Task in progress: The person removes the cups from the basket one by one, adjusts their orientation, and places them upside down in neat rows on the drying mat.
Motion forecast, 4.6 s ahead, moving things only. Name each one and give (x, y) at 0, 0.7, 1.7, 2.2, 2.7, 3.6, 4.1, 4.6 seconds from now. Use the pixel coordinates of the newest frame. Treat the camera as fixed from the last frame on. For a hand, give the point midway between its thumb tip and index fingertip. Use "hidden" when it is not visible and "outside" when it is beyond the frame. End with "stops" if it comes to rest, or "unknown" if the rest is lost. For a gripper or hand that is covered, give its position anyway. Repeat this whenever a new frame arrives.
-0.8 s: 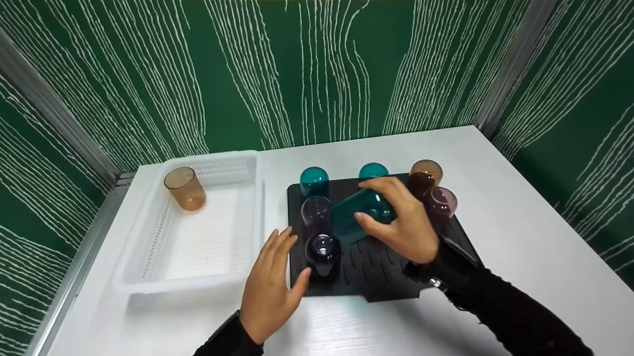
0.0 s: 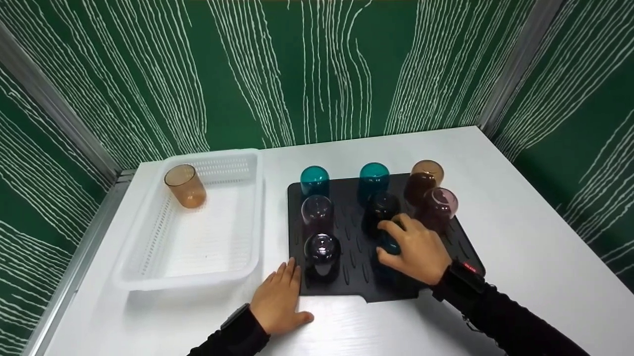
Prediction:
left hand: (319, 291) (319, 287) (298, 225) (243, 167) (224, 167) (211, 183) (204, 186) (196, 194)
right hand: (392, 236) (388, 242) (325, 203) (276, 201) (264, 223) (264, 240) stops

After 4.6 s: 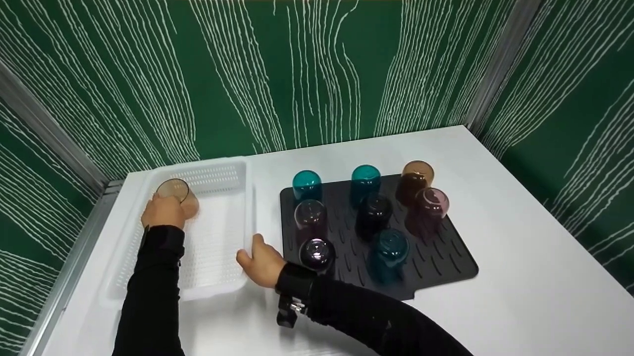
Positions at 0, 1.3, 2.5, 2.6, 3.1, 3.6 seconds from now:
amber translucent cup: (177, 198) (225, 181) (314, 230) (321, 233) (386, 224) (440, 225)
left hand: (187, 203) (236, 188) (310, 243) (314, 245) (316, 261) (315, 279)
right hand: (257, 247) (271, 202) (334, 211) (341, 215) (398, 213) (451, 207)

